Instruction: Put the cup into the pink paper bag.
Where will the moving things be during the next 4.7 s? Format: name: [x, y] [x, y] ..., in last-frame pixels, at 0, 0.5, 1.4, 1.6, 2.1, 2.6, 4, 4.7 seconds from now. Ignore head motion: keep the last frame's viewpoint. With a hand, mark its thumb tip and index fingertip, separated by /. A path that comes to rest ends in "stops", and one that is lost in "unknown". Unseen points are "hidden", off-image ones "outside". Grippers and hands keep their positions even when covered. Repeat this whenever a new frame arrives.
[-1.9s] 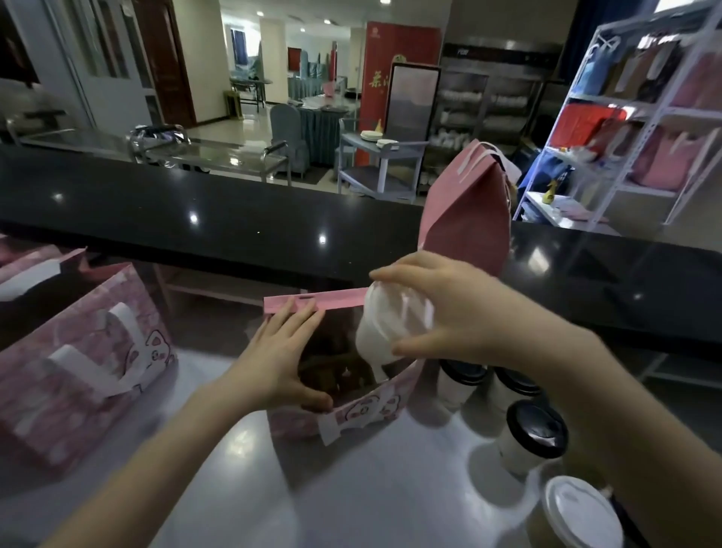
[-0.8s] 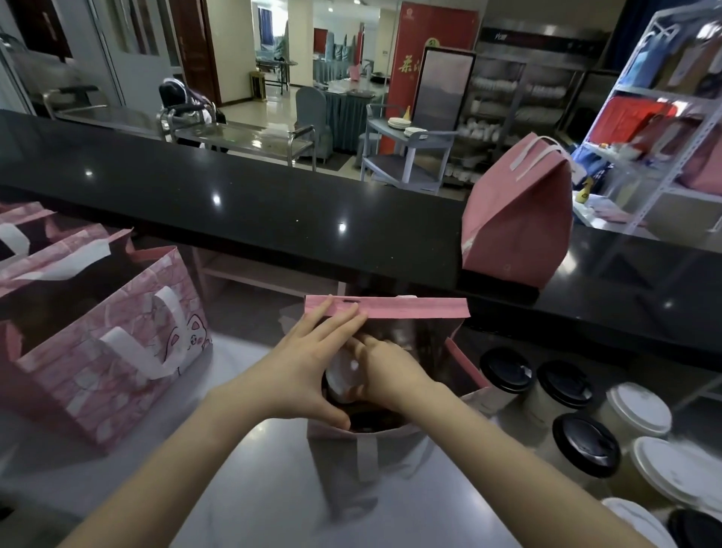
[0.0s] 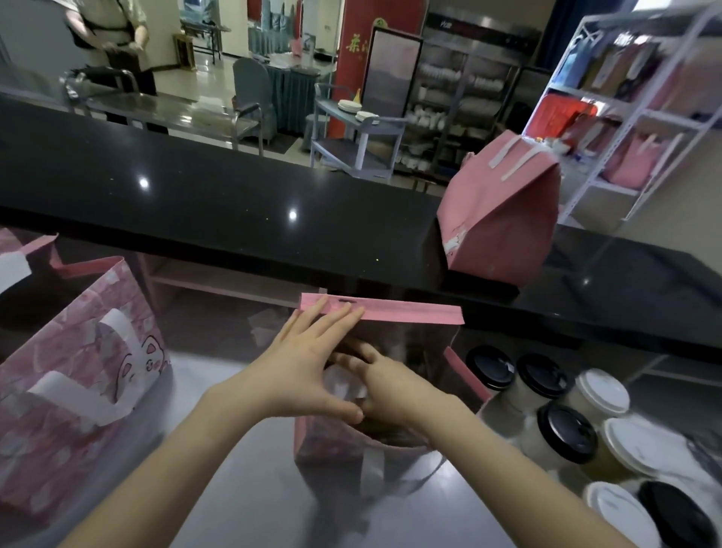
paper cup with white lid: [344, 384] [365, 391] stops
paper cup with black lid: [489, 371] [489, 371] [491, 372] [527, 338] [464, 370] [444, 387] [398, 391] [418, 389]
pink paper bag with white handles: [378, 395] [372, 392] [372, 395] [375, 398] [376, 403] [385, 418] [383, 404] [382, 403]
left hand: [362, 411]/[364, 303] [400, 378]/[381, 298] [439, 420]/[416, 327] [437, 418]/[413, 324] [424, 407]/[407, 316] [428, 456]/[430, 331] [431, 437]/[424, 329] [395, 373]/[384, 314]
right hand: [343, 407]/[329, 349] [459, 401]/[451, 368] [498, 390]/[475, 341] [536, 358]/[507, 298] [467, 384]/[436, 322] [452, 401]/[418, 343] [411, 407]/[391, 356] [416, 371]/[410, 344]

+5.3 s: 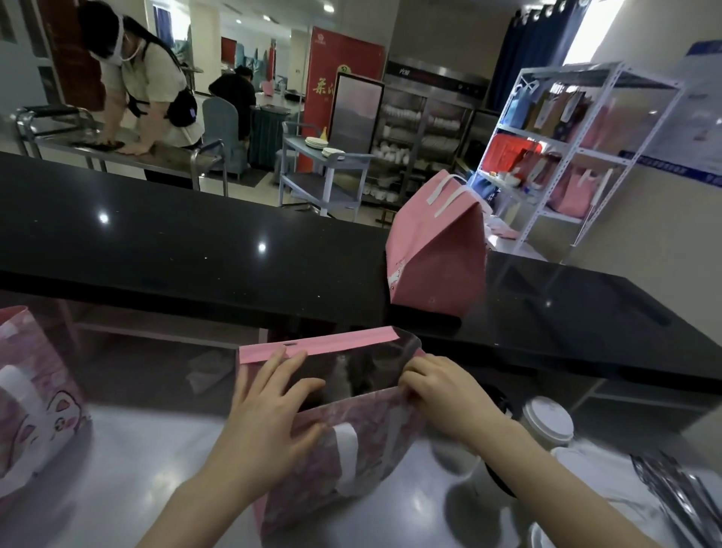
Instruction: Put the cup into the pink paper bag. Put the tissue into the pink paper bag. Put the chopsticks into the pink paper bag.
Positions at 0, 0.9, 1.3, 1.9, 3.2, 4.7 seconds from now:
white tissue: hidden [594, 475] [594, 475] [645, 436] [337, 438] hidden
pink paper bag with white handles: [333, 429] [312, 422] stops
left hand: [329, 419]/[330, 378] [640, 455]/[636, 446] [598, 458]/[597, 444] [653, 439]/[653, 433] [345, 487]/[317, 369] [692, 488]/[695, 487]
right hand: [418, 403]/[407, 392] [671, 463]/[656, 447] [626, 472]/[613, 446] [669, 445]/[669, 437] [346, 417]/[337, 412] outside

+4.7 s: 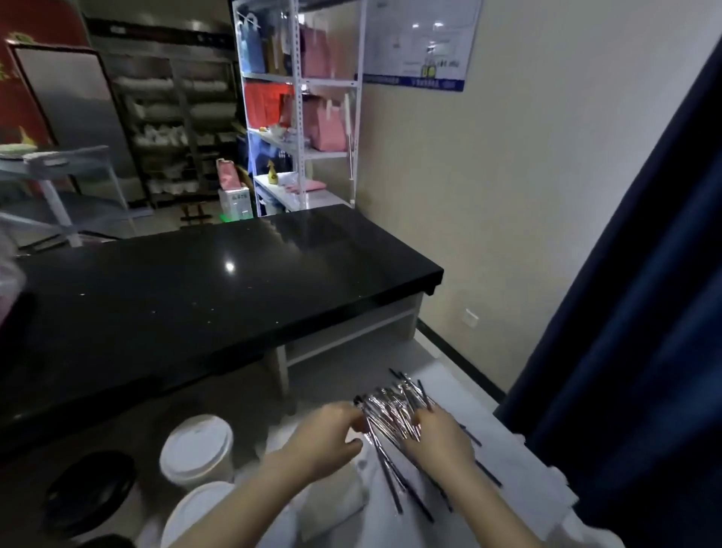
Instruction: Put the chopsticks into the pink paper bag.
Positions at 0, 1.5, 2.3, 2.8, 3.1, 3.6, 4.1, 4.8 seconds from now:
wrapped black chopsticks: hidden [407, 415] [242, 416] outside hidden outside outside hidden
left hand: [356, 434]/[366, 425] [356, 417]/[353, 375] [206, 422]/[216, 389] outside unknown
right hand: [402, 438]/[411, 427] [421, 421]/[419, 413] [279, 431]/[260, 416] outside outside outside outside outside

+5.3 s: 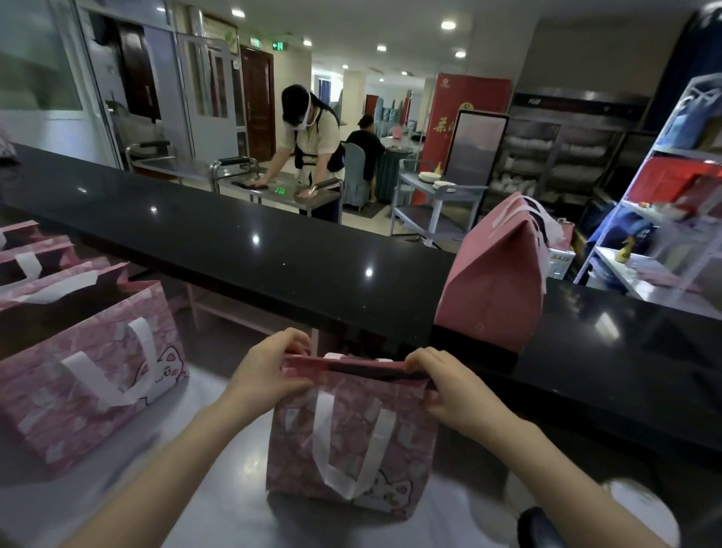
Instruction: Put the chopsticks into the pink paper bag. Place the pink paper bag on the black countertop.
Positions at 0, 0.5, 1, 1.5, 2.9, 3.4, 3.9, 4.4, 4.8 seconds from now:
pink paper bag with white handles: [352, 435] [350, 441] [350, 440] [347, 442] [331, 450] [334, 455] [328, 471] [366, 319] [382, 272]
left hand: [311, 384]/[313, 350] [299, 394]/[303, 382] [333, 385]/[332, 368] [341, 382]/[342, 371] [280, 411]/[283, 436] [256, 544]/[275, 463] outside/[277, 509] [303, 389]/[306, 320] [334, 305]/[342, 257]
right hand: [422, 398]/[402, 370] [415, 403]/[410, 395] [395, 395]/[383, 382] [384, 394]/[376, 380] [409, 387]/[418, 358] outside/[369, 480] outside/[382, 502] [375, 415]/[418, 330] [387, 317]/[413, 267]

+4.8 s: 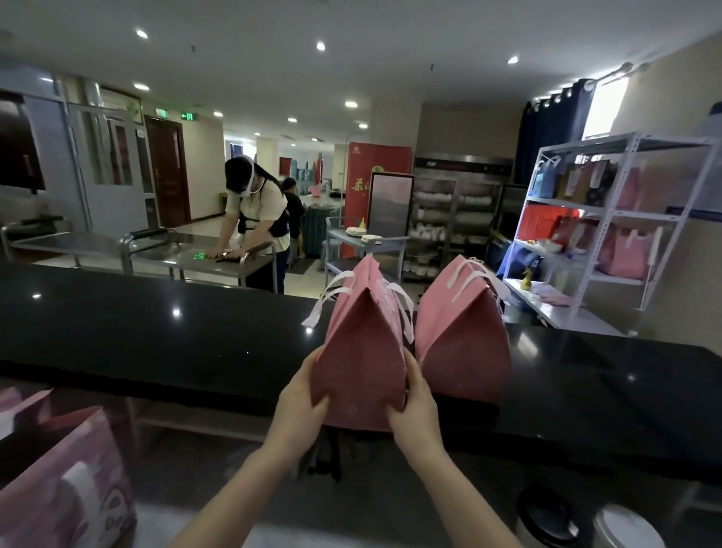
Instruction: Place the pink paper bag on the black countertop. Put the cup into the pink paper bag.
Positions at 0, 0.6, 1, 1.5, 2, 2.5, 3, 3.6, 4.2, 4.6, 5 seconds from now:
paper cup with black lid: outside outside outside outside outside outside outside outside outside outside [499, 476]
pink paper bag with white handles: [363, 350] [372, 323] stops
pink paper bag with white handles: [62, 486] [62, 486] [62, 486] [62, 486] outside [98, 536] [328, 521] [398, 533] [402, 535] [407, 535] [409, 539]
left hand: [329, 399]/[331, 347] [340, 362]/[342, 320] [299, 403]/[305, 394] outside outside outside [271, 547]/[288, 537] [380, 537]/[390, 524] outside/[391, 463] outside/[396, 459] outside/[395, 463]
right hand: [384, 401]/[400, 345] [388, 369]/[407, 323] [375, 408]/[368, 379] [203, 523]/[181, 505] [15, 494]/outside [113, 501]/[105, 506] [382, 521]/[371, 516] [541, 535]/[522, 491] outside outside/[552, 500] [505, 483]/[468, 405]

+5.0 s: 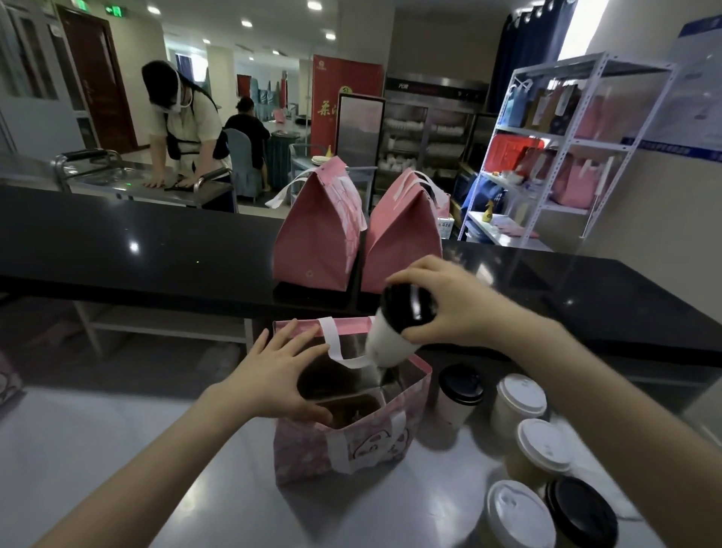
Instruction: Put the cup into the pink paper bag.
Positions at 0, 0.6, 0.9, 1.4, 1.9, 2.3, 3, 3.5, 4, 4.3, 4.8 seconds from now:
paper cup with black lid: [398, 323] [362, 422] [359, 449] [318, 437] [323, 450] [317, 436] [340, 407] stops
paper cup with black lid: [458, 394] [458, 394] [458, 394] [458, 394] [458, 394] [458, 394] [458, 394] [458, 394] [455, 391] [456, 392] [455, 304]
left hand: [331, 415]/[330, 339] [326, 437]/[348, 356] [325, 466]/[347, 361] [325, 473]/[337, 357] [320, 465]/[334, 351] [320, 456]/[335, 343] [334, 383]/[341, 324] [372, 388]/[383, 321] [377, 397]/[376, 329] [379, 408]/[381, 333] [374, 423]/[372, 338]
right hand: [407, 334]/[385, 280] [361, 441]/[352, 377] [357, 469]/[344, 406] [321, 456]/[310, 398] [336, 453]/[308, 412] [324, 452]/[310, 407] [394, 416]/[392, 388] [457, 367]/[452, 343] [453, 399]/[441, 361] [453, 403]/[437, 358] [458, 321]/[438, 263]

